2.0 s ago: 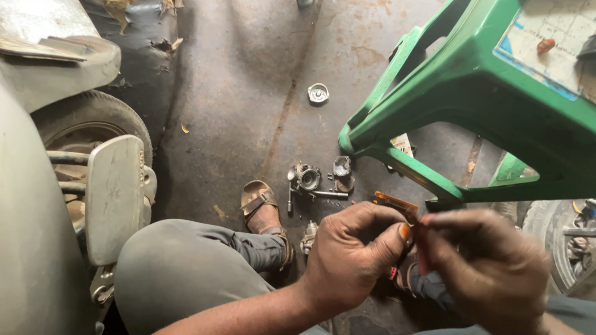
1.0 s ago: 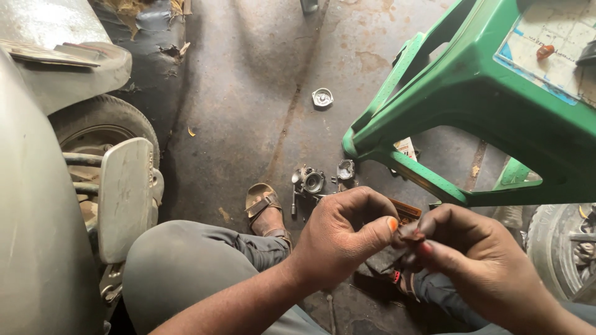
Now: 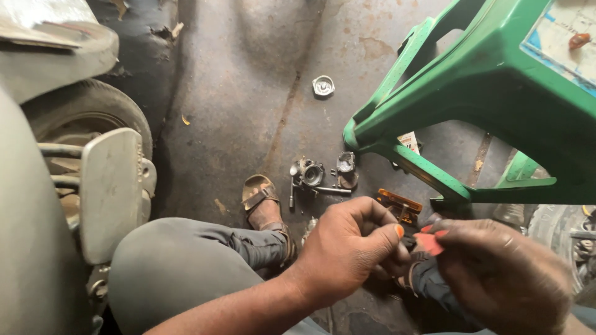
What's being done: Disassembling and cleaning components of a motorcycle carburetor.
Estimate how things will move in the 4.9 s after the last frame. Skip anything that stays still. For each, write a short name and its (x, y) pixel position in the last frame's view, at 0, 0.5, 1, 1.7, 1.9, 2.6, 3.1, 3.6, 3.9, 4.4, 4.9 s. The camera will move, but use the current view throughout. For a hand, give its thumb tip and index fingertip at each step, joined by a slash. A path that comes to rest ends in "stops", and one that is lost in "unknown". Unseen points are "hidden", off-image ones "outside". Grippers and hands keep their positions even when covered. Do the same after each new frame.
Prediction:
thin metal carburetor needle: hidden (402, 219) (402, 221) hidden hidden hidden (399, 224) (392, 219) (392, 221) (393, 223) (388, 223)
small red sandpaper strip: (428, 242) (407, 240) (406, 230) (405, 225) (403, 212) (446, 210) (419, 220) (401, 224) hidden hidden hidden
left hand: (398, 227)/(399, 233) (399, 235)/(401, 243) (396, 239)/(394, 251) (392, 217)/(393, 222) (380, 206)/(381, 208) (385, 211)/(384, 215) (390, 224)/(390, 232) (388, 235)/(388, 246) (387, 239)/(380, 247) stops
right hand: (441, 248)/(446, 226) (417, 242)/(413, 228) (425, 244)/(421, 229) (430, 225)/(414, 219) (430, 224)/(405, 210) (475, 213)/(466, 205) (418, 226)/(427, 203) (403, 233)/(397, 224) (407, 232)/(400, 222) (410, 223)/(404, 216) (401, 237)/(400, 220)

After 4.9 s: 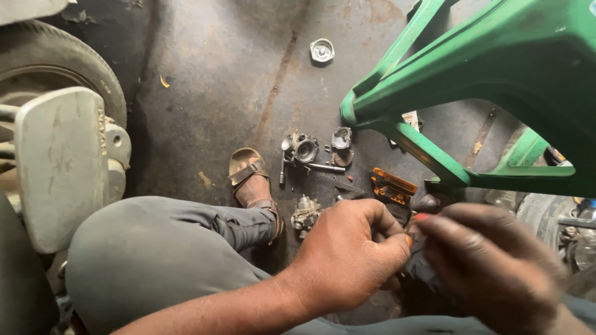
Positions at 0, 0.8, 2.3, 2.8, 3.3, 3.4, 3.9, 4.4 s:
left hand: (409, 241)/(396, 252) (404, 240)/(392, 247) (414, 235)/(405, 250) (413, 236)/(409, 247) (411, 232)/(414, 244) (408, 229)/(412, 240) (407, 229)/(412, 240) (402, 226)/(409, 239)
right hand: (422, 239)/(426, 222) (421, 240)/(426, 223) (439, 232)/(439, 214) (437, 236)/(440, 218) (434, 227)/(436, 211) (435, 227)/(433, 211) (428, 227)/(426, 205) (430, 242)/(435, 215)

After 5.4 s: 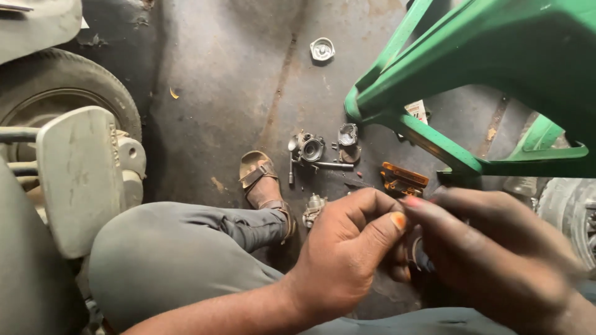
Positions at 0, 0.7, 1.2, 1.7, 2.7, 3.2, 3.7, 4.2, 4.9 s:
left hand: (399, 214)/(410, 227) (397, 211)/(406, 224) (399, 212)/(401, 223) (394, 209)/(398, 220) (398, 207)/(406, 223) (406, 209)/(414, 226) (406, 211)/(416, 229) (402, 209)/(412, 229) (398, 203)/(409, 221)
right hand: (431, 215)/(427, 195) (434, 208)/(426, 188) (434, 216)/(431, 194) (447, 211)/(440, 189) (437, 213)/(432, 189) (436, 220)/(430, 196) (434, 215)/(432, 191) (430, 213)/(427, 197) (446, 209)/(443, 183)

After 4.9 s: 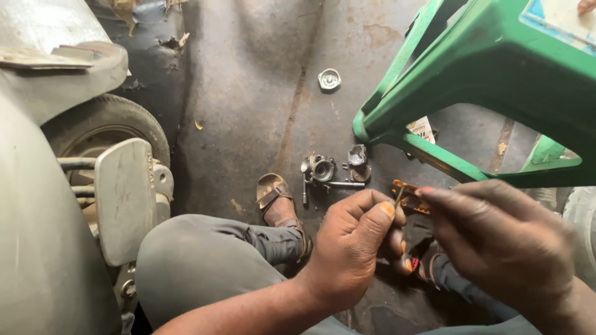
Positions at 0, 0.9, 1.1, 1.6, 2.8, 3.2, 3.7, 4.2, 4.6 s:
thin metal carburetor needle: (399, 195) (428, 218) (422, 217) (418, 214) (414, 213) (408, 220) (398, 207) stops
small red sandpaper strip: (413, 191) (442, 203) (437, 207) hidden hidden (413, 210) (420, 212) (426, 215) (431, 217)
left hand: (390, 207)/(401, 224) (418, 230)/(421, 243) (416, 235)/(412, 241) (410, 227)/(410, 240) (405, 230)/(407, 246) (405, 232)/(408, 248) (388, 223)/(396, 239) (384, 220)/(393, 238) (387, 221)/(393, 236)
right hand: (434, 212)/(427, 187) (447, 218)/(439, 206) (444, 220)/(438, 205) (429, 229)/(428, 209) (437, 223)/(435, 206) (428, 228)/(426, 208) (433, 239)/(428, 214) (423, 251)/(405, 213) (425, 232)/(447, 205)

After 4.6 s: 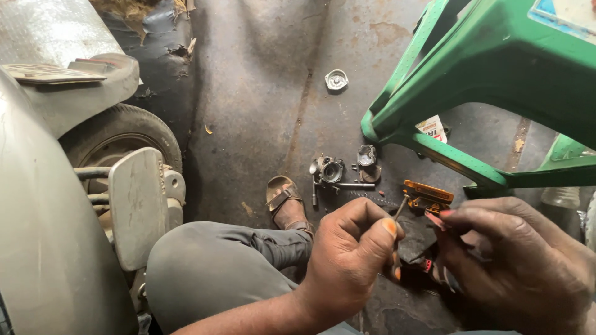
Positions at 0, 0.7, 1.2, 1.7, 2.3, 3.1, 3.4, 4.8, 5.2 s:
thin metal carburetor needle: (400, 207) (415, 220) (410, 223) (414, 217) (425, 220) (407, 204) (401, 199) (427, 231) (415, 229)
small red sandpaper strip: (435, 220) (406, 233) (418, 215) (413, 231) (444, 256) (435, 249) (448, 193) (451, 205) (442, 213)
left hand: (390, 224)/(397, 239) (409, 240)/(407, 248) (410, 242)/(405, 250) (409, 239)/(406, 247) (416, 234)/(418, 244) (419, 259)/(418, 247) (388, 211)/(387, 223) (408, 245)/(403, 241) (412, 244)/(404, 241)
right hand: (429, 235)/(450, 207) (415, 237)/(421, 222) (418, 228)/(421, 215) (428, 231)/(440, 214) (433, 227)/(423, 224) (438, 266)/(434, 245) (466, 208)/(446, 189) (450, 215)/(449, 203) (428, 226)/(431, 212)

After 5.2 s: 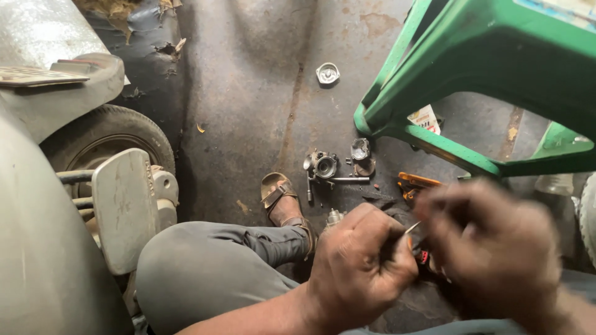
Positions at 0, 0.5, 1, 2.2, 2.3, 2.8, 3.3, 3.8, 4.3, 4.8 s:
thin metal carburetor needle: (412, 228) (415, 232) (432, 231) (417, 224) (416, 225) (411, 226) (405, 227) (416, 223) (421, 228) (426, 233)
small red sandpaper strip: (439, 210) (427, 221) (416, 232) hidden hidden (404, 217) (445, 206) (491, 194) (421, 230) hidden
left hand: (409, 243)/(401, 241) (412, 245)/(404, 241) (415, 247)/(409, 239) (403, 235)/(399, 243) (399, 232)/(395, 241) (395, 224)/(395, 243) (389, 223)/(399, 245) (394, 225)/(406, 237) (403, 240)/(411, 244) (412, 245)/(416, 241)
right hand: (425, 224)/(428, 210) (430, 221)/(437, 209) (429, 220)/(437, 211) (437, 202)/(446, 187) (426, 217)/(434, 203) (420, 214)/(435, 196) (436, 207)/(449, 193) (477, 207)/(484, 191) (433, 222)/(444, 209) (467, 194)/(466, 187)

